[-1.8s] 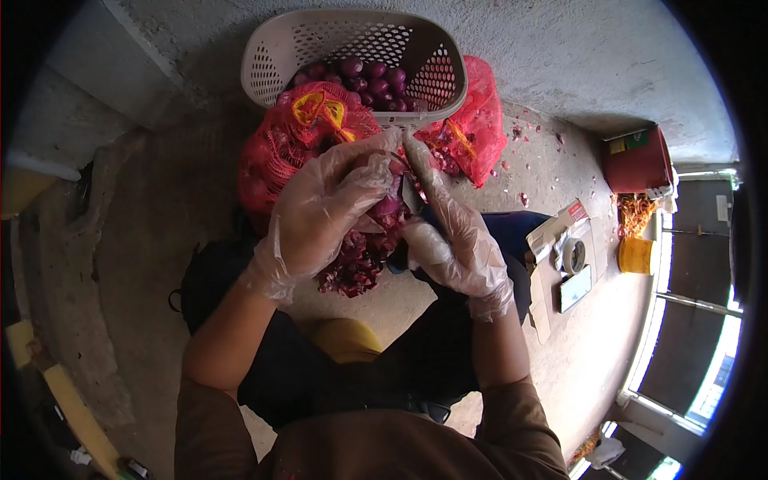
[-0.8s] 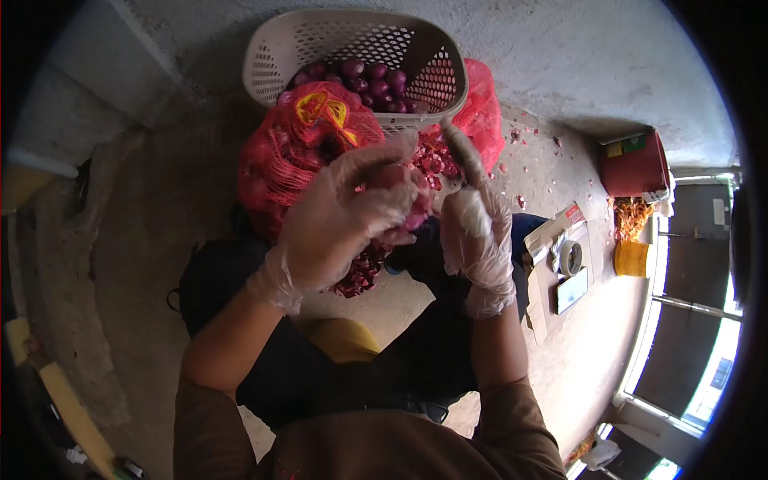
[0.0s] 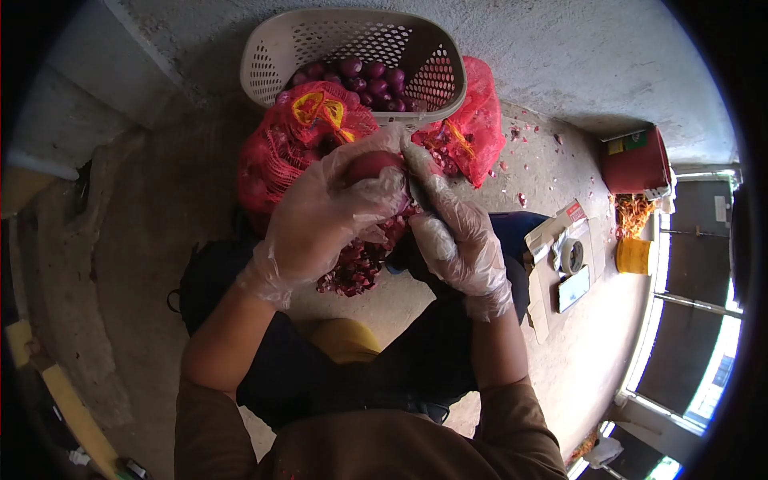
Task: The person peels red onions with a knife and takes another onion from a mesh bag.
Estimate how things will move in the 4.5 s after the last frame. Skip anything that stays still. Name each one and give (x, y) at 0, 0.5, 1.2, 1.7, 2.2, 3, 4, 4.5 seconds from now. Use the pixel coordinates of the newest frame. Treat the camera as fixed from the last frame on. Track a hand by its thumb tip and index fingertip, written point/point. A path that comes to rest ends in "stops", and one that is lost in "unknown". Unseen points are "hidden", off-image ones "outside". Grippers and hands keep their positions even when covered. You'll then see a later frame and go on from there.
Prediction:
red onion: (376, 178) (377, 186) (377, 191) (386, 210) (373, 175) (366, 173) (362, 170) (368, 181)
small blue-handled knife: (422, 204) (418, 220) (417, 212) (436, 196) (434, 216) hidden (398, 223) (409, 217)
left hand: (391, 191)/(391, 144) (384, 181)/(393, 141) (380, 182)/(396, 151) (374, 188)/(404, 165) (368, 182)/(380, 126) (365, 179)/(381, 145) (330, 148)/(363, 108) (358, 167)/(370, 118)
right hand: (416, 221)/(416, 153) (407, 241)/(416, 150) (410, 232)/(412, 157) (432, 211)/(431, 146) (426, 229)/(417, 155) (419, 244)/(410, 157) (383, 245)/(409, 149) (394, 240)/(415, 148)

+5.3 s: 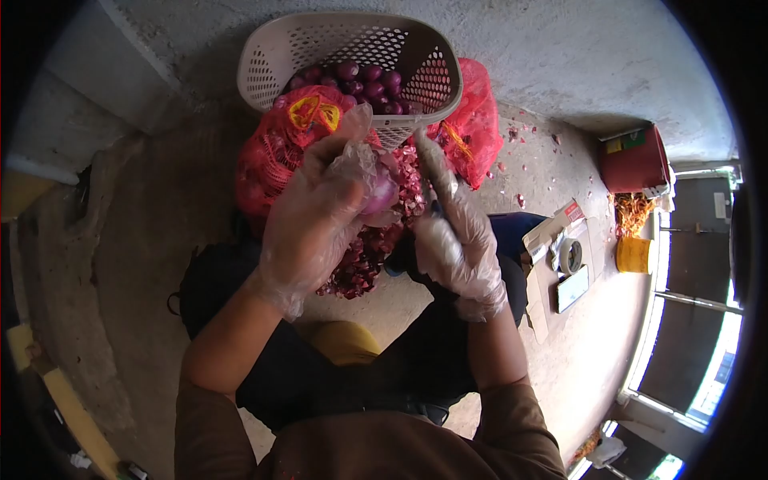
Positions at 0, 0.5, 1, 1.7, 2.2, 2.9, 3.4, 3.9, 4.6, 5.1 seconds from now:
red onion: (373, 186) (367, 182) (378, 181) (364, 180) (361, 171) (367, 180) (361, 170) (348, 176) (354, 185) (350, 183)
small blue-handled knife: (433, 206) (411, 208) (437, 193) (415, 215) (406, 205) hidden hidden hidden hidden hidden
left hand: (357, 184)/(362, 126) (369, 188)/(359, 130) (354, 167)/(369, 124) (360, 167)/(372, 124) (377, 189)/(370, 120) (362, 181)/(372, 125) (346, 180)/(365, 113) (342, 166)/(362, 122) (343, 170)/(376, 142) (331, 143)/(381, 135)
right hand: (421, 219)/(427, 142) (405, 230)/(405, 154) (429, 205)/(429, 134) (408, 235)/(413, 150) (400, 221)/(407, 147) (421, 213)/(400, 161) (417, 241)/(396, 170) (418, 256)/(384, 192) (419, 252)/(382, 200) (416, 253)/(388, 188)

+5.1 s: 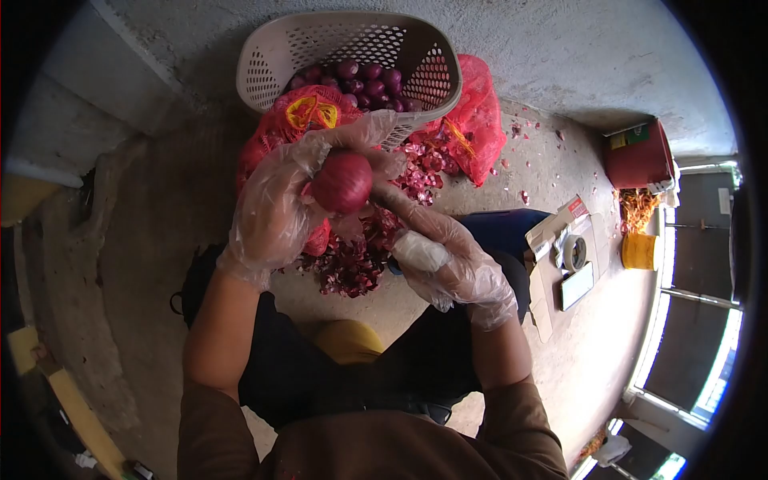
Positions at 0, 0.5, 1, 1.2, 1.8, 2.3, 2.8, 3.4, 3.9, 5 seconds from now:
red onion: (342, 181) (353, 168) (360, 172) (363, 177) (360, 172) (360, 171) (368, 179) (365, 176) (362, 164) (364, 168)
small blue-handled knife: hidden (391, 227) (400, 199) (425, 181) (402, 206) (402, 211) (436, 181) (417, 204) hidden (395, 218)
left hand: (321, 142)/(372, 132) (341, 159)/(351, 115) (356, 173)/(349, 124) (357, 179)/(361, 128) (353, 187)/(339, 128) (350, 189)/(342, 127) (346, 190)/(354, 117) (368, 201)/(373, 129) (323, 141)/(369, 116) (354, 182)/(374, 127)
right hand: (410, 250)/(383, 185) (380, 246)/(403, 146) (396, 214)/(403, 140) (417, 195)/(424, 132) (396, 227)/(404, 142) (396, 231)/(407, 141) (425, 192)/(428, 138) (408, 224)/(405, 170) (414, 211)/(404, 163) (387, 241)/(403, 147)

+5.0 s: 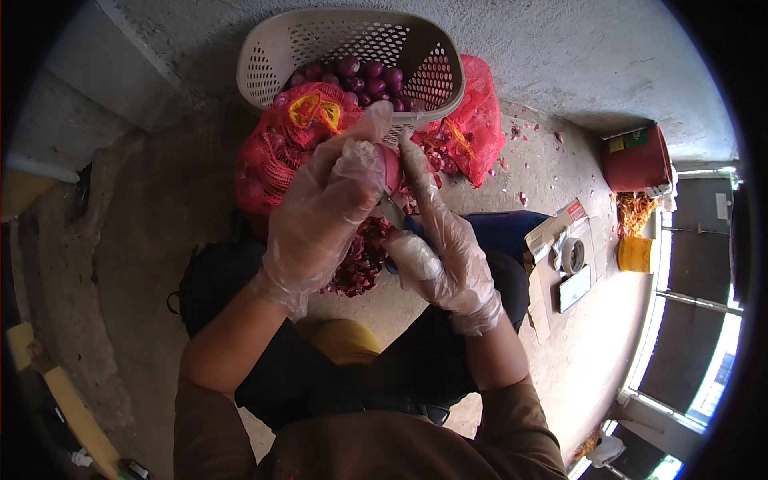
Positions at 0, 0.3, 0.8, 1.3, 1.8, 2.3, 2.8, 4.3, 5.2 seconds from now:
red onion: (372, 169) (383, 170) (378, 180) (369, 192) (372, 166) (378, 172) stops
small blue-handled knife: (402, 221) (422, 215) (414, 227) (424, 240) (431, 218) (419, 209) (420, 212) (416, 209) (411, 211)
left hand: (364, 185)/(381, 127) (378, 191)/(391, 153) (359, 181)/(385, 149) (336, 151)/(382, 157) (371, 170)/(375, 121) (385, 194)/(382, 123) (387, 206)/(393, 124) (395, 208)/(378, 121) (396, 205)/(374, 120)
right hand: (393, 245)/(411, 148) (412, 247)/(415, 148) (424, 260)/(404, 164) (437, 265)/(407, 171) (420, 235)/(426, 142) (407, 232)/(425, 144) (408, 230)/(429, 140) (404, 230)/(424, 142) (400, 237)/(412, 150)

